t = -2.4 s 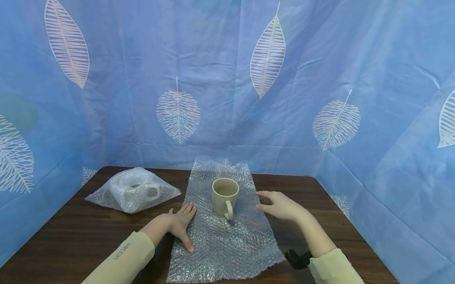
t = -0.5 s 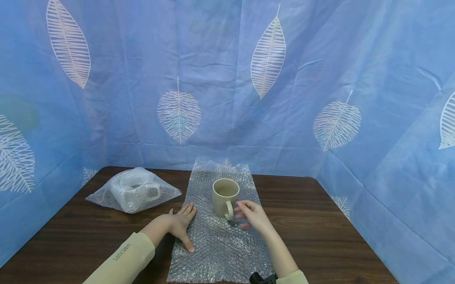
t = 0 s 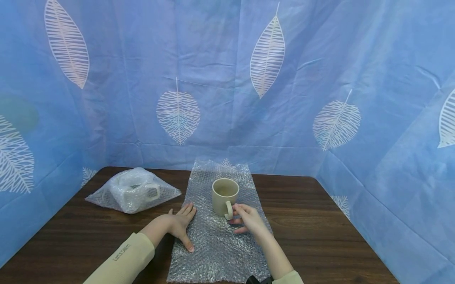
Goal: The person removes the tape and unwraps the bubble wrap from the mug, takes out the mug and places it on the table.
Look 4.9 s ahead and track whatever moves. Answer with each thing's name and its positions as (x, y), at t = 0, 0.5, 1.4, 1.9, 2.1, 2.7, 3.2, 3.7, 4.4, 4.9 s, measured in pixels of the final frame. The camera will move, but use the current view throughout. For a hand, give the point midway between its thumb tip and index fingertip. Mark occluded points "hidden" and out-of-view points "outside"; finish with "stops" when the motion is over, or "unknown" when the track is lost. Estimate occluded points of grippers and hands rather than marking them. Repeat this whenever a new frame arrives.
beige mug: (225, 197) (225, 197) (225, 197) (226, 197) (227, 197) (228, 196) (232, 192) (243, 186) (257, 180) (264, 181)
right hand: (238, 207) (234, 208) (232, 208) (236, 208) (237, 207) (239, 206) (244, 203) (256, 197) (269, 193) (279, 192)

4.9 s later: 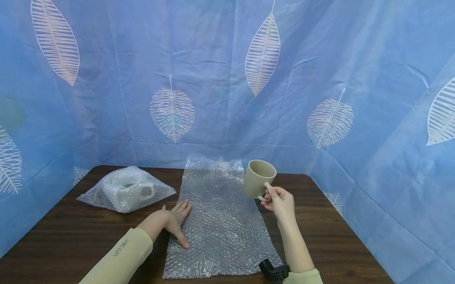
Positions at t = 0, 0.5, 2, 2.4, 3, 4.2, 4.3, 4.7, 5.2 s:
beige mug: (259, 179) (267, 179) (280, 186) (280, 189) stops
right hand: (273, 190) (281, 189) (295, 195) stops

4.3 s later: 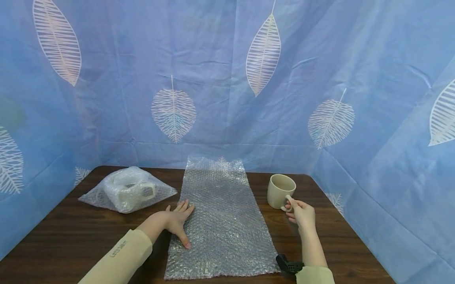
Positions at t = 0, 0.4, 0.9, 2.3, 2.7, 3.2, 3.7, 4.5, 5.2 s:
left hand: (198, 224) (200, 227) (201, 224) (156, 182) (138, 179) (121, 178) (114, 176) unknown
right hand: (295, 201) (296, 201) (297, 198) (260, 182) (241, 179) (214, 184) (193, 187) (167, 186) (157, 192)

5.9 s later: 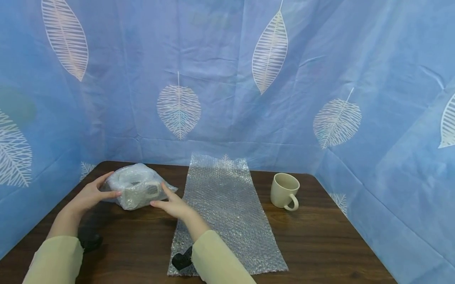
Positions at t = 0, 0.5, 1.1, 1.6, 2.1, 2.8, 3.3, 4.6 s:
bubble-wrapped mug: (136, 187) (136, 187) (139, 184) (145, 182) (157, 179) (181, 177) (194, 177) (219, 186)
left hand: (122, 181) (123, 182) (126, 177) (133, 174) (144, 171) (170, 171) (184, 170) (212, 179)
right hand: (162, 190) (162, 194) (165, 191) (173, 185) (186, 182) (210, 182) (223, 182) (247, 190)

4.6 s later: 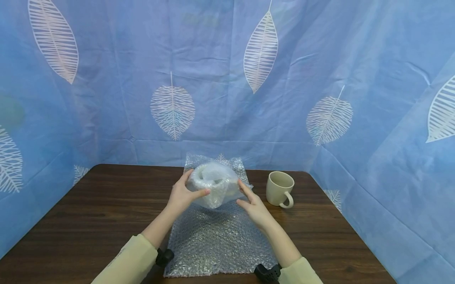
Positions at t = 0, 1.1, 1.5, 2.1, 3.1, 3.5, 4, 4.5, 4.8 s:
bubble-wrapped mug: (214, 185) (221, 191) (222, 193) (223, 193) (221, 194) stops
left hand: (207, 179) (215, 184) (215, 185) stops
right hand: (242, 189) (250, 194) unknown

